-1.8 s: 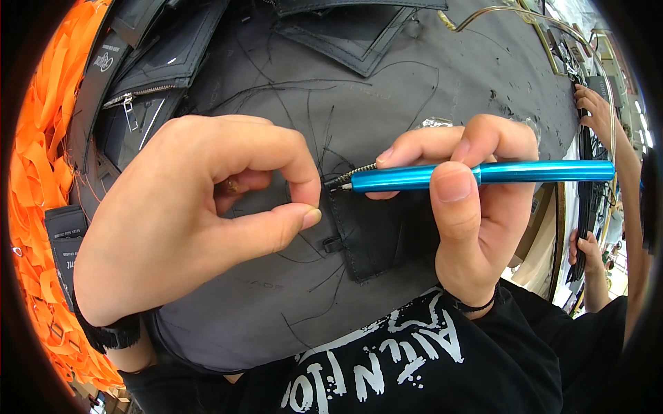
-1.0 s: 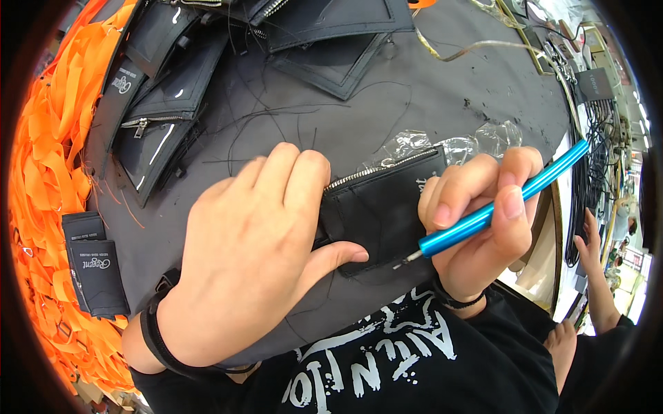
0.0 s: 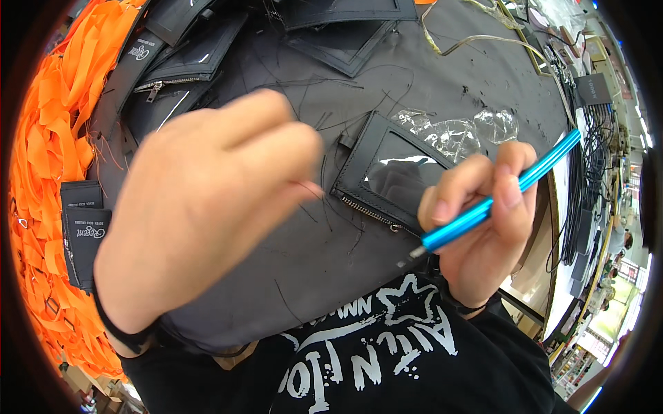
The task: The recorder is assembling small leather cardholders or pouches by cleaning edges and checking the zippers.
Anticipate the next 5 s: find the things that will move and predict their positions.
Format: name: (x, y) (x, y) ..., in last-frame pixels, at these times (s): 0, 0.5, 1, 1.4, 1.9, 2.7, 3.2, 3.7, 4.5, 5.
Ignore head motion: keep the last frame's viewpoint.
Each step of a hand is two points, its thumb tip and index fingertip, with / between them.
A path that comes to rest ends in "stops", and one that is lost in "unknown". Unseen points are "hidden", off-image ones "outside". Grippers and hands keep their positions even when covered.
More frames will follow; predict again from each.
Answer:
blue thread-burning pen: (506, 195) (495, 167) (454, 147) (438, 164) (420, 167) (428, 164) (412, 173) (435, 149) (488, 126) (476, 125)
black zippered cardholder: (402, 178) (401, 174) (380, 167) (362, 178) (355, 174) (358, 173) (348, 173) (372, 182) (417, 204) (408, 197)
left hand: (282, 192)/(275, 177) (334, 197)/(308, 182) (280, 201)/(269, 190) (248, 222)/(220, 200) (242, 238)/(230, 218) (284, 210)/(279, 193) (238, 240)/(233, 216) (239, 180)/(263, 125) (333, 158)/(337, 141) (329, 152)/(338, 137)
right hand: (518, 166)/(498, 162) (521, 135)/(497, 142) (443, 139)/(435, 121) (423, 157)/(424, 140) (409, 155)/(419, 142) (421, 150)/(422, 132) (388, 165)/(409, 142) (433, 131)/(416, 132) (494, 106)/(471, 99) (456, 113)/(449, 104)

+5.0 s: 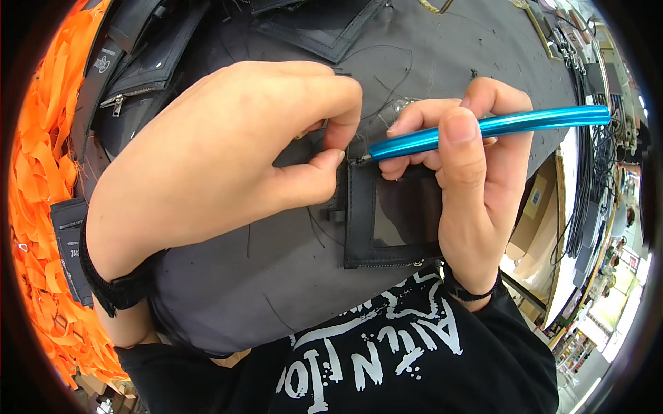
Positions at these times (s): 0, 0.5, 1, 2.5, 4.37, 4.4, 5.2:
blue thread-burning pen: (489, 126) (487, 125) (555, 159) (512, 148) (523, 131) stops
black zippered cardholder: (402, 212) (400, 216) (419, 198) (391, 132) (94, 263) (94, 262) (79, 264)
left hand: (310, 155)/(319, 139) (315, 157)/(320, 141) (357, 270)/(396, 151) (386, 219)/(368, 193) (109, 275)/(65, 259) (113, 273)/(65, 255) (97, 251)/(71, 202)
right hand: (464, 112)/(455, 97) (459, 113)/(455, 95) (582, 140)/(565, 135) (488, 150)/(481, 126) (524, 116)/(504, 105) (522, 114)/(503, 103) (519, 120)/(504, 122)

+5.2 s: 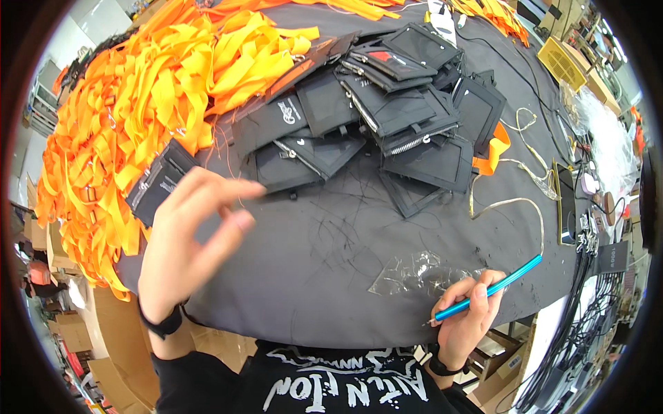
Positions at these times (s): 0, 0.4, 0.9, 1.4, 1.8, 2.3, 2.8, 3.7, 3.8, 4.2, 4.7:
blue thread-burning pen: (490, 291) (534, 266) (499, 289) (481, 262) stops
left hand: (246, 223)/(252, 190) outside (377, 405)/(381, 392) (308, 390)/(295, 339) outside outside (248, 319)/(252, 323) (277, 314)/(277, 320) (278, 314)/(279, 321) (265, 309)/(271, 314) (189, 219)/(188, 227)
right hand: (485, 282)/(480, 282) (492, 278)/(487, 277) (494, 276)/(491, 276) (486, 276)/(511, 252) outside outside (333, 345)/(327, 349) (338, 334)/(327, 338) (338, 333)/(325, 337) (327, 334)/(319, 337) (520, 251)/(507, 275)

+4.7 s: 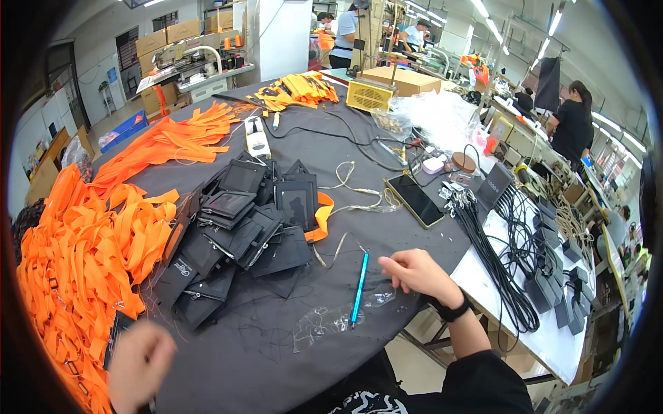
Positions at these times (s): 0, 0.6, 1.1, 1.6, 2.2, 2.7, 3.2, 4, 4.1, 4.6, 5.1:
blue thread-burning pen: (359, 288) (362, 278) (400, 289) (384, 311) (356, 314) (362, 312) (328, 318) (343, 315) (341, 315) (342, 316) (362, 316)
black zippered cardholder: (176, 236) (182, 230) (133, 214) (258, 344) (290, 363) (294, 360) (293, 355) (296, 355) (296, 355) (296, 356) (260, 334)
left hand: (165, 346)/(166, 351) (182, 231)/(175, 226) (120, 199)/(119, 200) (256, 330)/(254, 316) (305, 351)/(289, 338) (305, 339)/(297, 335) (302, 336)/(292, 337) (301, 337)/(286, 340) (301, 337)/(286, 340) (302, 345)/(286, 343) (292, 359)/(292, 346)
right hand: (382, 260)/(393, 279) (361, 251)/(369, 266) (419, 254)/(409, 263) (403, 279)/(388, 287) (367, 292)/(362, 287) (378, 293)/(373, 277) (349, 297)/(344, 281) (357, 297)/(353, 285) (356, 296)/(352, 285) (360, 293)/(355, 285) (383, 294)/(368, 278)

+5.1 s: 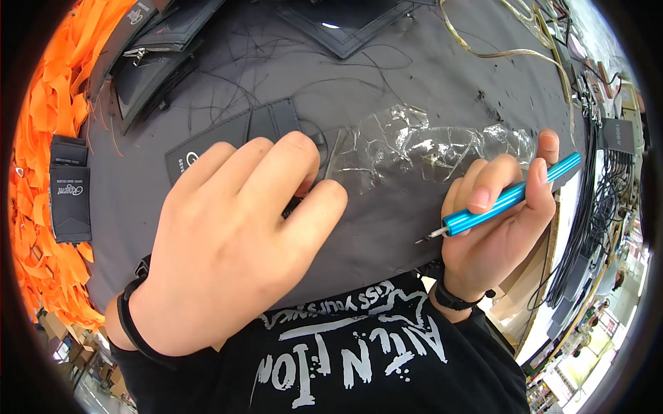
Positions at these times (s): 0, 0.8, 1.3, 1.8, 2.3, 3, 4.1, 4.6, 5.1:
blue thread-burning pen: (512, 197) (455, 167) (422, 164) (448, 162) (440, 159) (483, 178) (400, 196) (391, 198) (404, 194)
black zippered cardholder: (240, 150) (257, 166) (271, 186) (281, 179) (275, 173) (254, 168) (326, 172) (325, 167) (326, 174)
left hand: (301, 220)/(313, 197) (300, 178)/(287, 173) (315, 178)/(291, 174) (299, 170)/(274, 167) (312, 167)/(292, 166) (170, 151)/(138, 158) (239, 228)/(231, 218) (239, 233)/(234, 220) (212, 221)/(203, 200)
right hand: (547, 169)/(539, 118) (495, 139)/(463, 121) (456, 166)/(440, 119) (470, 123)/(452, 117) (468, 129)/(449, 113) (510, 139)/(485, 132) (401, 172)/(407, 137) (395, 178)/(403, 140) (390, 172)/(405, 158)

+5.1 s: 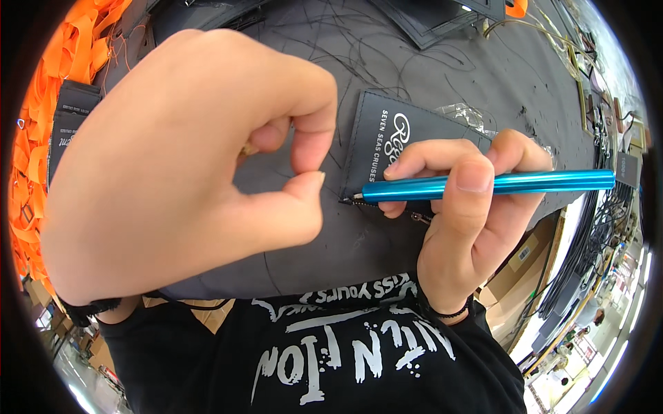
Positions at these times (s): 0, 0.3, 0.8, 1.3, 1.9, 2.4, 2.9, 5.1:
blue thread-burning pen: (489, 184) (484, 187) (496, 194) (547, 230) (560, 230) (540, 215) (543, 219) (535, 201)
black zippered cardholder: (416, 155) (411, 162) (416, 158) (418, 167) (357, 168) (323, 112) (342, 109) (342, 152)
left hand: (267, 191)/(271, 163) (250, 221)/(262, 193) (252, 260)/(251, 168) (364, 196)/(363, 95) (328, 240)/(355, 195) (375, 192)/(401, 181) (393, 188)/(405, 154) (402, 88)/(385, 73)
right hand: (490, 163)/(485, 154) (476, 164)/(477, 159) (522, 170)/(498, 159) (577, 202)/(558, 192) (581, 212)/(578, 180) (566, 189)/(553, 164) (568, 196)/(557, 166) (563, 183)/(548, 162)

